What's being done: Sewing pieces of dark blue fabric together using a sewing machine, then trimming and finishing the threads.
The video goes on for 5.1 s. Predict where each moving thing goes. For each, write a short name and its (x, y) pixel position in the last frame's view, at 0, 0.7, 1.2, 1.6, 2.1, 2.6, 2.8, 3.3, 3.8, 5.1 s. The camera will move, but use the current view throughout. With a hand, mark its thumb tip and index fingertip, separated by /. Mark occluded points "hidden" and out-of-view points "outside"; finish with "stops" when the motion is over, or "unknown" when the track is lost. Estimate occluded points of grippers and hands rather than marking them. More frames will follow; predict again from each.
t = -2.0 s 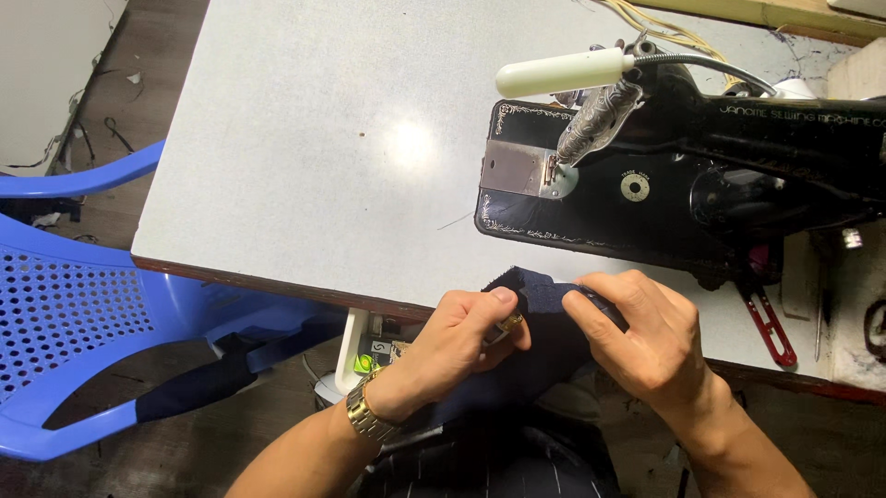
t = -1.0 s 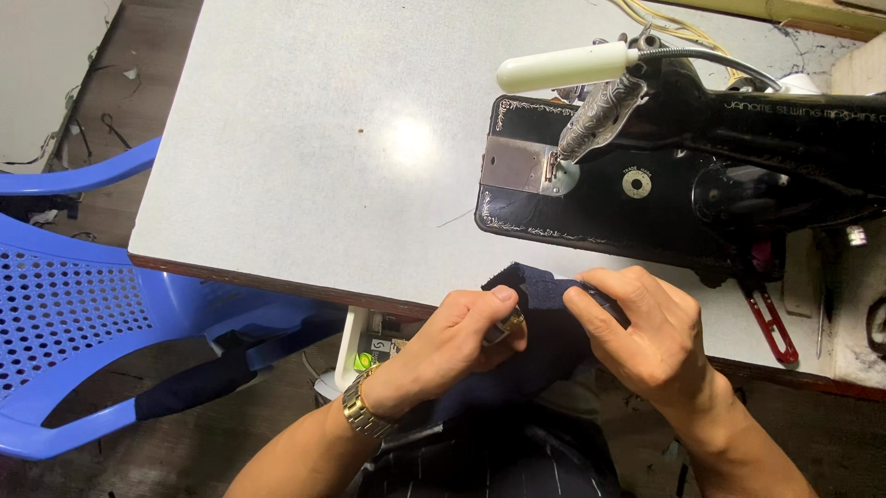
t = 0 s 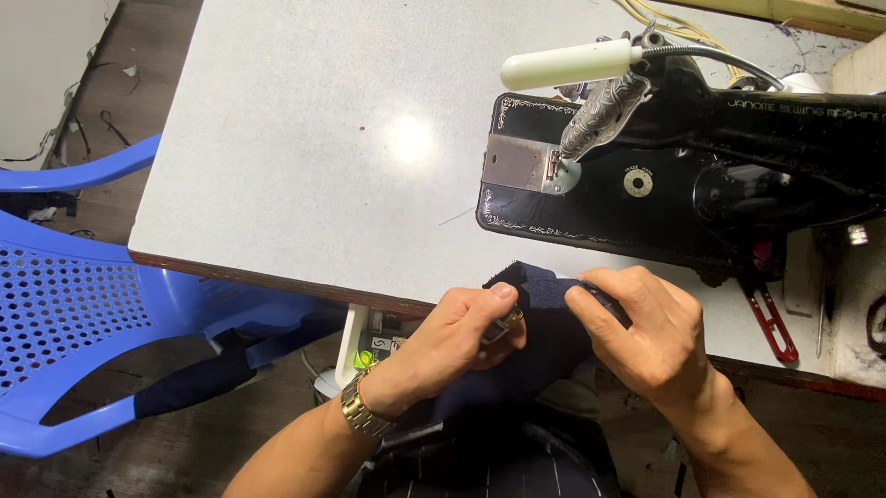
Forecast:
lighter with blue and gold top: (500, 326) (506, 321) (511, 320) (504, 298) (489, 305) (510, 323) (506, 319) (496, 312) (506, 314) (497, 301)
left hand: (513, 284)/(523, 338) (509, 282)/(523, 335) (516, 277)/(528, 337) (522, 285)/(531, 325) (530, 299)/(527, 325) (516, 287)/(533, 340) (512, 282)/(534, 333) (500, 281)/(527, 327) (510, 282)/(513, 333) (519, 289)/(511, 333)
right hand: (587, 293)/(562, 291) (587, 295)/(561, 292) (585, 296)/(560, 293) (587, 297)/(560, 296) (582, 295)/(559, 295) (584, 299)/(559, 296) (584, 304)/(556, 297) (580, 304)/(558, 297) (577, 312)/(555, 303) (575, 320)/(552, 315)

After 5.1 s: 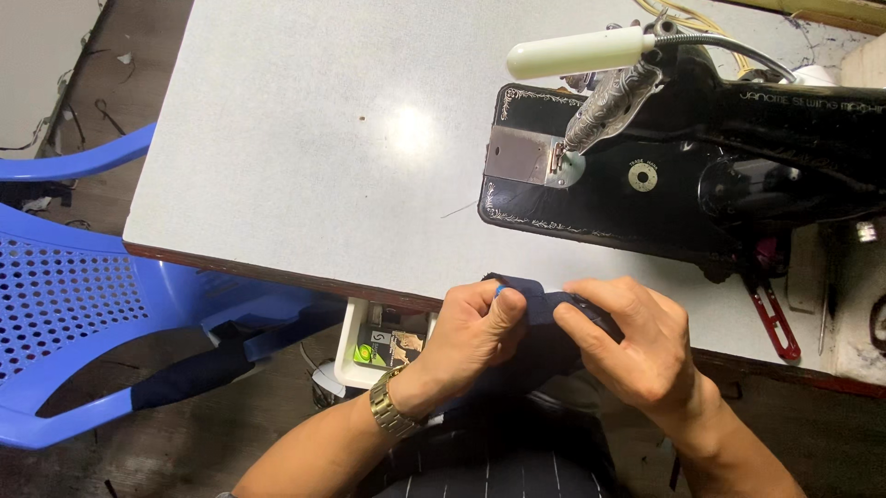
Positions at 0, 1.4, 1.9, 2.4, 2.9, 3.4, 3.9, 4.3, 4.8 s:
dark blue fabric piece: (543, 338) (535, 339) (532, 337) (529, 337) (518, 338) (516, 340) stops
lighter with blue and gold top: (498, 296) (506, 310) (504, 308) (482, 297) (486, 320) (488, 314) (489, 321) (470, 298) (480, 306)
left hand: (521, 284)/(512, 328) (510, 280)/(509, 338) (507, 276)/(510, 333) (512, 288)/(513, 322) (494, 276)/(505, 342) (493, 283)/(495, 336) (498, 284)/(502, 341) (510, 300)/(504, 314) (477, 258)/(519, 314)
right hand: (578, 316)/(554, 310) (570, 321)/(550, 309) (567, 322)/(551, 310) (563, 321)/(546, 310) (552, 318)/(538, 311) (549, 322)/(533, 313) (551, 317)/(535, 309) (557, 322)/(538, 307) (564, 285)/(559, 277)

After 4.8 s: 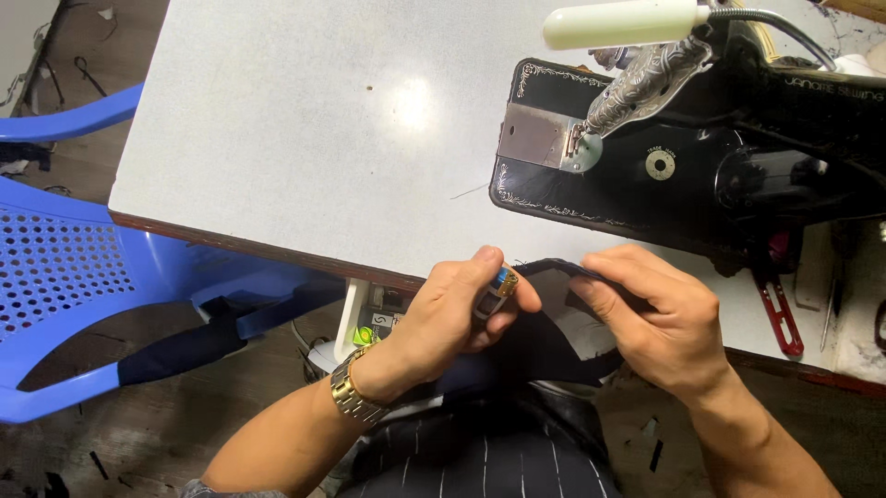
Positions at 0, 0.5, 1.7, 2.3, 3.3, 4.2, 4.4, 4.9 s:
dark blue fabric piece: (533, 336) (536, 339) (524, 334) (520, 337) (511, 334) (525, 336) stops
lighter with blue and gold top: (494, 295) (510, 308) (495, 325) (495, 323) (444, 278) (494, 317) stops
left hand: (493, 244)/(534, 304) (518, 264)/(541, 322) (508, 286)/(501, 351) (497, 289)/(501, 349) (426, 236)/(470, 279) (500, 283)/(476, 334) (497, 286)/(476, 334) (500, 281)/(497, 339)
right hand: (583, 276)/(577, 268) (581, 284)/(575, 278) (571, 315)/(555, 313) (559, 324)/(547, 317) (576, 309)/(563, 310) stops

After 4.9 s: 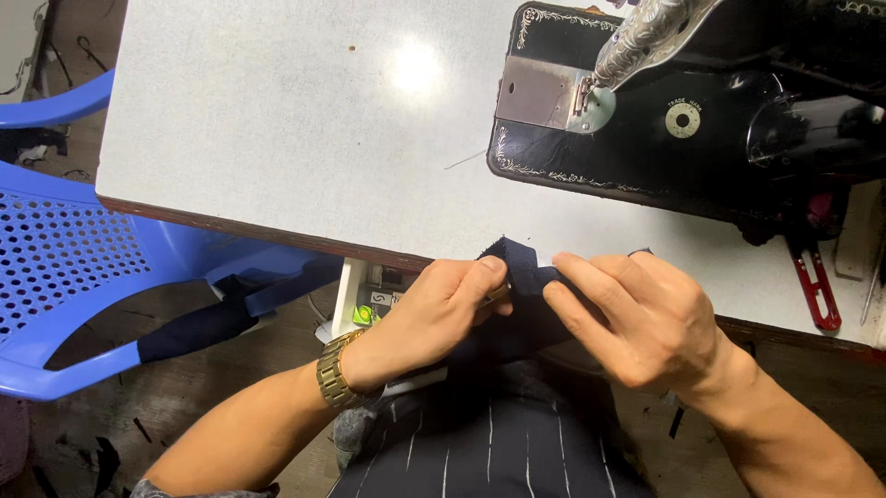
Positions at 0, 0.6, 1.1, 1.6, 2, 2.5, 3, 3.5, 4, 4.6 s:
dark blue fabric piece: (525, 315) (530, 315) (539, 314) (542, 318) (544, 319) (544, 317) (544, 319) (542, 322) (537, 308) (540, 309)
lighter with blue and gold top: (494, 293) (485, 292) (499, 273) (506, 301) (509, 300) (491, 292) (474, 285) (487, 300) (497, 308) (505, 305)
left hand: (499, 256)/(498, 317) (490, 247)/(514, 314) (519, 273)/(503, 313) (510, 263)/(529, 316) (511, 265)/(530, 321) (520, 269)/(523, 309) (503, 277)/(521, 308) (482, 263)/(521, 311) (504, 267)/(521, 323) (510, 269)/(523, 325)
right hand: (577, 289)/(560, 287) (589, 290)/(567, 284) (592, 279)/(575, 290) (587, 277)/(564, 292) (587, 280)/(563, 294) (584, 281)/(562, 298) (578, 279)/(564, 293) (567, 283)/(569, 279) (578, 289)/(557, 285) (578, 289)/(558, 286)

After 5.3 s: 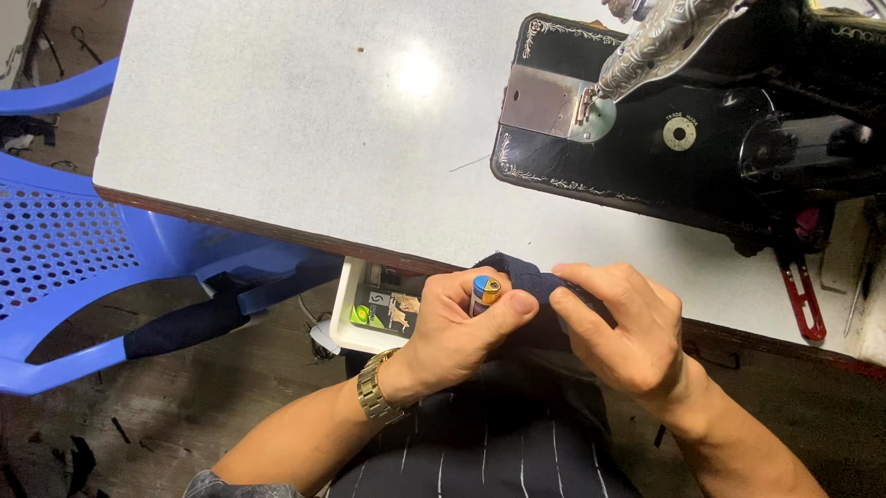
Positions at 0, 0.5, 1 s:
dark blue fabric piece: (543, 318) (504, 317) (495, 347)
left hand: (530, 294)/(510, 318) (432, 328)/(411, 304) (393, 233)/(413, 208)
right hand: (571, 283)/(550, 294) (569, 270)/(572, 247) (600, 301)/(566, 291)

